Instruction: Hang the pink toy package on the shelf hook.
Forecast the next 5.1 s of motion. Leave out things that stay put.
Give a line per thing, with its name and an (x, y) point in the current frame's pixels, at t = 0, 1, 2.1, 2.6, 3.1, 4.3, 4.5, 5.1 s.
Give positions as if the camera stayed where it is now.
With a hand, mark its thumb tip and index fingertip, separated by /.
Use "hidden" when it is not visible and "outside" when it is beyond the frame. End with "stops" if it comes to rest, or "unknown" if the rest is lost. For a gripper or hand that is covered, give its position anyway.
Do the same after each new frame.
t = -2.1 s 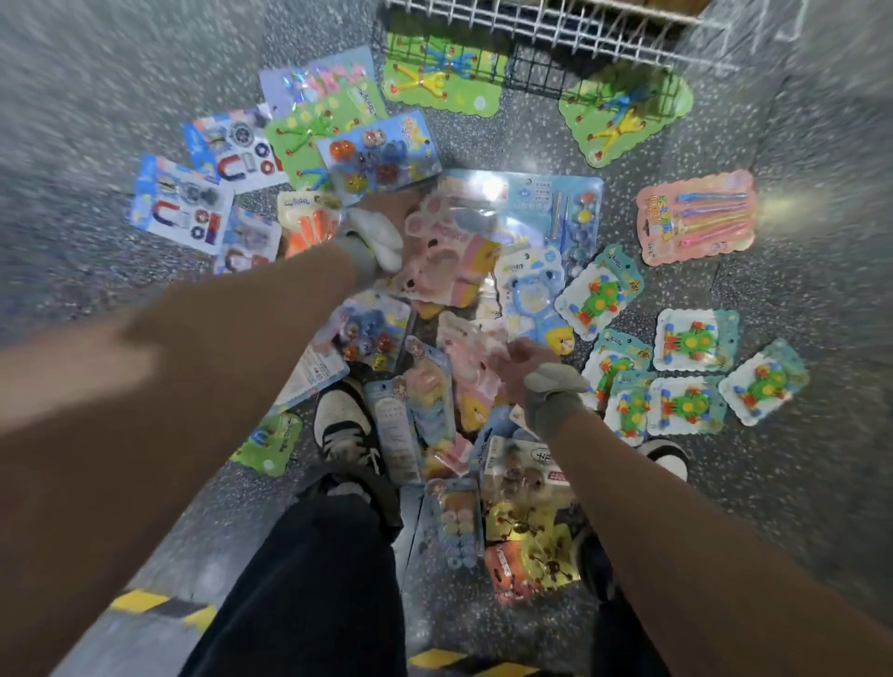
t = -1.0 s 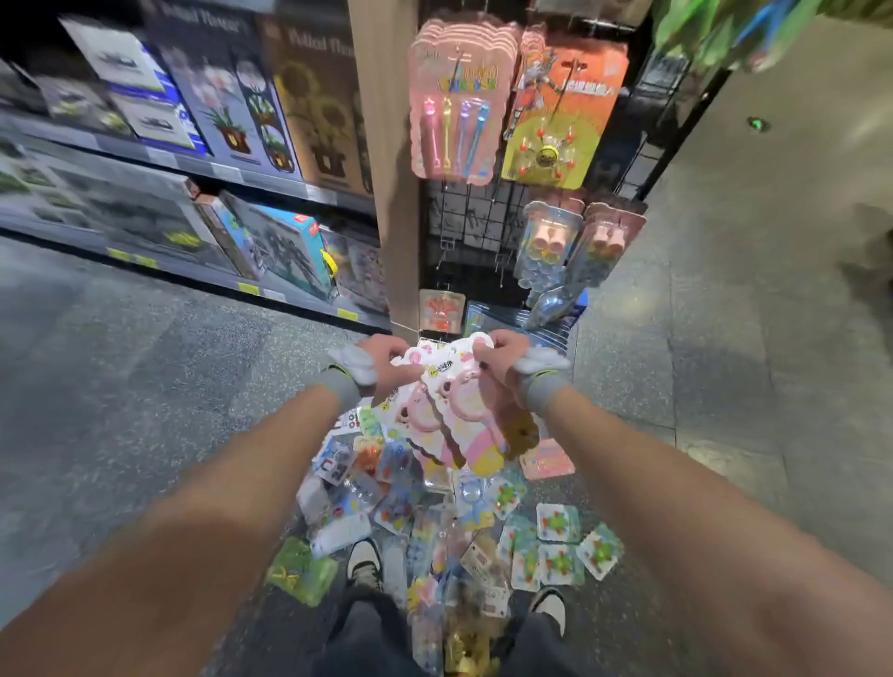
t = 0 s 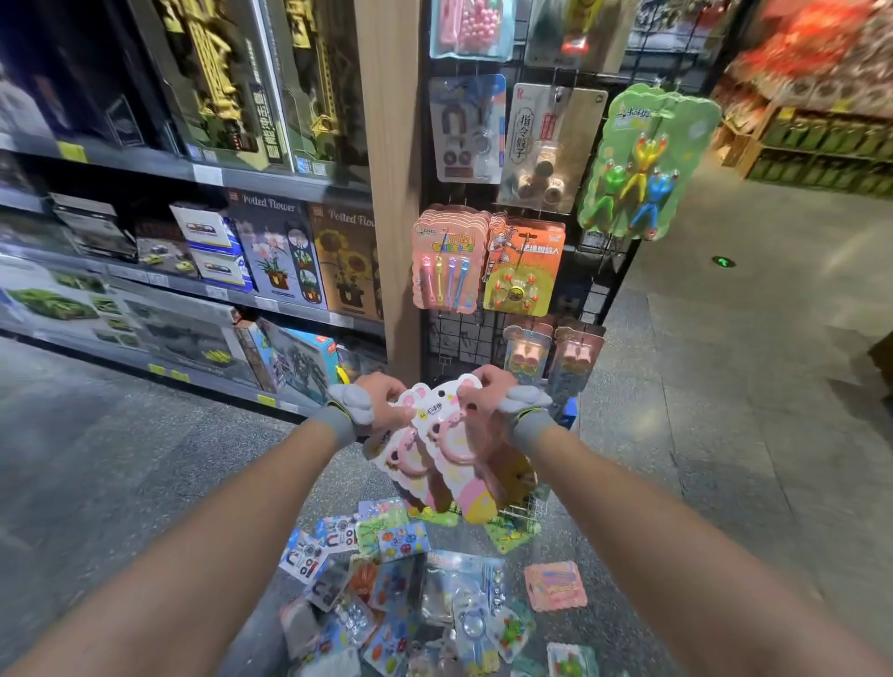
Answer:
pink bear magnifier package: (472, 447) (476, 402) (486, 459) (494, 450) (485, 431) (500, 436) (495, 439) (491, 430)
pink bear magnifier package: (412, 458) (407, 422) (415, 466) (426, 474) (430, 463) (473, 469) (472, 468) (463, 471)
left hand: (413, 409)/(394, 410) (397, 391)/(378, 391) (409, 429)/(398, 433) (419, 441)/(403, 446) (426, 432)/(416, 437) (456, 446)/(447, 461) (455, 447)/(448, 462) (446, 451)/(438, 461)
right hand: (464, 392)/(468, 391) (484, 364)/(483, 356) (494, 432)/(494, 426) (502, 416)/(502, 411) (493, 403)/(491, 397) (504, 402)/(504, 401) (494, 407)/(493, 403) (496, 400)/(497, 393)

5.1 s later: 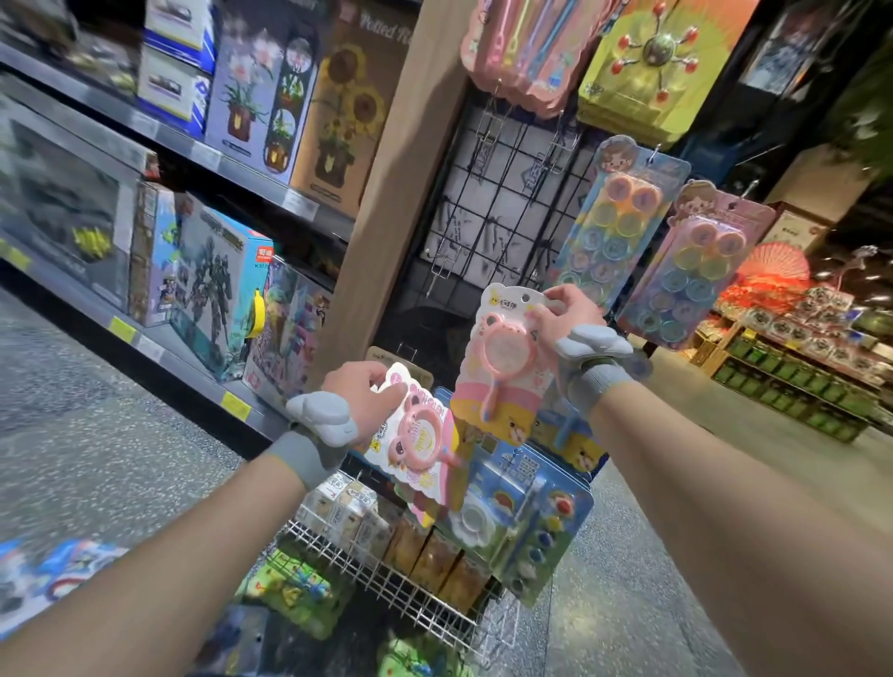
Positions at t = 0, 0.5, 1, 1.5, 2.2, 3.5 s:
pink bear magnifier package: (505, 363) (494, 360) (492, 350) (492, 347) (497, 343) (502, 338)
pink bear magnifier package: (419, 440) (409, 433) (396, 416) (397, 419) (416, 462) (444, 467)
left hand: (400, 381)/(377, 400) (393, 375)/(377, 397) (374, 358)/(359, 377) (375, 359)/(362, 374) (405, 387)/(385, 403) (417, 395)/(387, 421)
right hand: (533, 307)/(537, 297) (531, 317)/(541, 313) (526, 326)/(516, 334) (529, 333)/(522, 338) (511, 358)/(522, 358) (440, 394)/(451, 379)

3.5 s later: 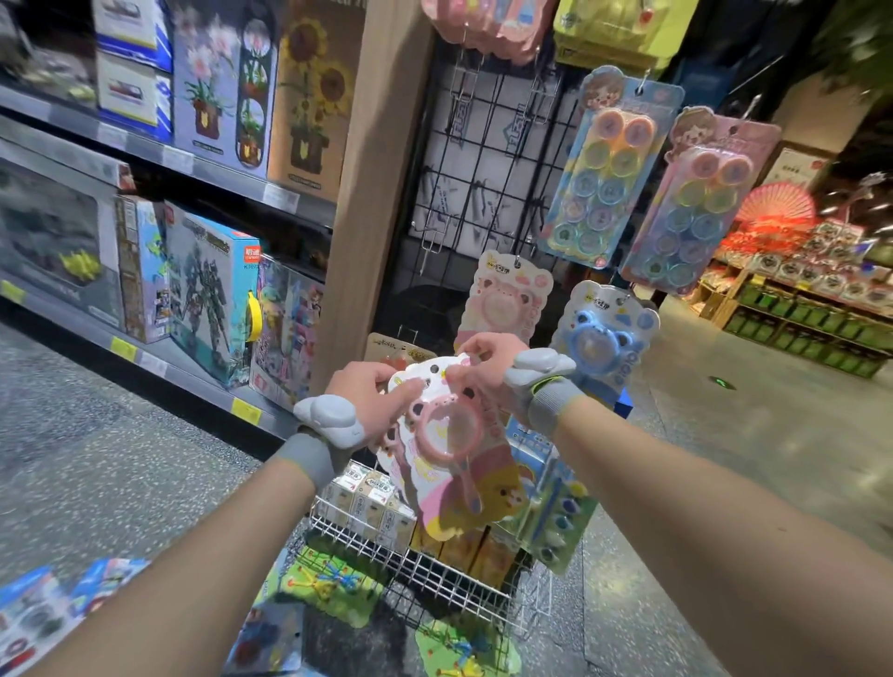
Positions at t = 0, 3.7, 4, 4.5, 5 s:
pink bear magnifier package: (458, 444) (494, 318) (498, 301) (498, 301) hidden
pink bear magnifier package: (402, 454) (422, 436) (429, 432) (415, 433) (482, 348)
left hand: (421, 374)/(393, 404) (385, 394)/(392, 391) (394, 389)/(395, 391) (396, 371)/(357, 365) (385, 353)/(357, 375)
right hand: (445, 370)/(454, 354) (514, 332)/(513, 342) (430, 334)/(436, 362) (396, 360)/(412, 357) (504, 285)/(514, 281)

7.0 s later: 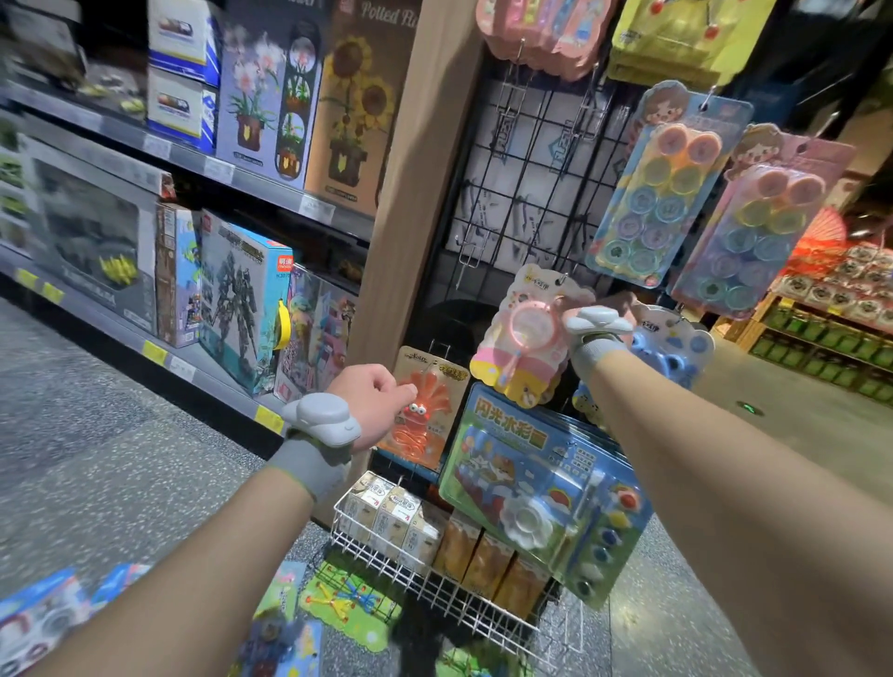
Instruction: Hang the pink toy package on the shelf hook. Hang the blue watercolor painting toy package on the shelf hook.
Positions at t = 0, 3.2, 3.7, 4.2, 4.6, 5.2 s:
blue watercolor painting package: hidden outside outside (459, 650) (492, 574) (511, 515)
left hand: (412, 384)/(387, 402) outside (378, 646)/(386, 600) (450, 550)/(426, 566) (482, 479)/(449, 492) (500, 420)/(465, 439)
right hand: (598, 292)/(586, 296) outside (416, 667)/(421, 655) (477, 576)/(495, 570) (521, 501)/(533, 503) (569, 455)/(591, 466)

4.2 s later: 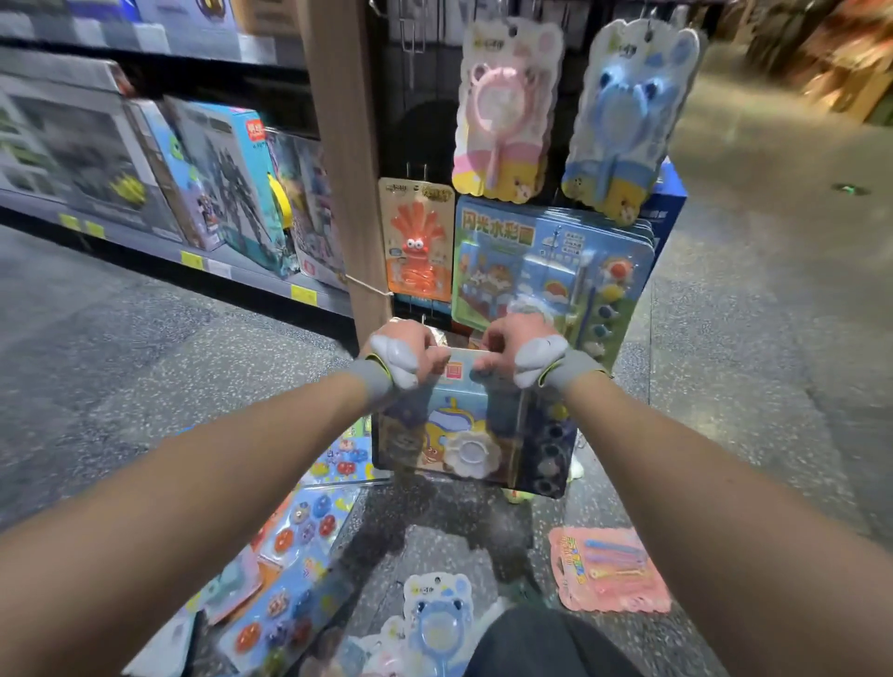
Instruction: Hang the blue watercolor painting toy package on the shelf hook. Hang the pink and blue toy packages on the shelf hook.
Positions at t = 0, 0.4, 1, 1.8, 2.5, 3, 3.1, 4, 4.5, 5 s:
blue watercolor painting package: (472, 423) (487, 363) (499, 314) (530, 337) (536, 304) (530, 301) (527, 299) (550, 284) (555, 327) (555, 327)
left hand: (446, 347)/(427, 362) (459, 276)/(432, 296) (469, 215)/(439, 245) (517, 246)/(471, 263) (532, 213)/(483, 230) (528, 210)/(483, 227) (528, 212)/(483, 221) (473, 368)/(454, 391) (380, 527)/(367, 543) (378, 641)/(359, 626)
right hand: (475, 364)/(490, 356) (497, 287)/(516, 291) (542, 232)/(569, 240) (575, 265)/(607, 274) (607, 229)/(625, 234) (602, 236)/(623, 238) (600, 239)/(623, 240) (529, 304)/(546, 310) (418, 480)/(433, 489) (409, 645)/(410, 633)

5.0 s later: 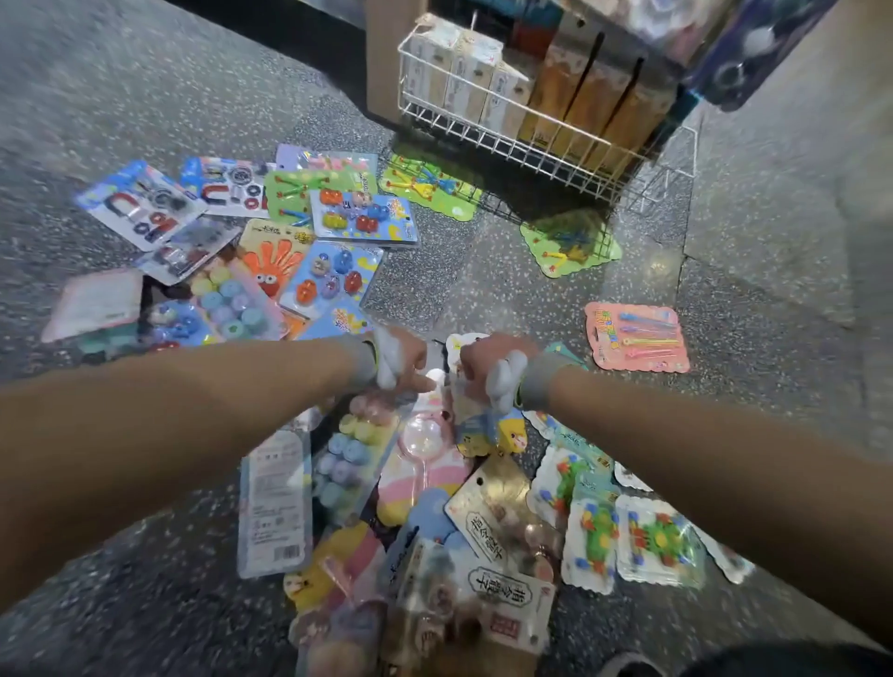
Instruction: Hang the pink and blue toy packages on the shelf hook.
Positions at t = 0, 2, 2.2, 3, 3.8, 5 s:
pink bear magnifier package: (423, 449) hidden (412, 414) (308, 241) (476, 176) outside
blue bear magnifier package: (486, 405) (486, 424) (483, 424) (473, 298) (570, 178) outside
right hand: (471, 385)/(472, 375) (446, 404)/(441, 368) (455, 394)/(457, 377) (448, 256)/(452, 221) (533, 90)/(539, 42) outside

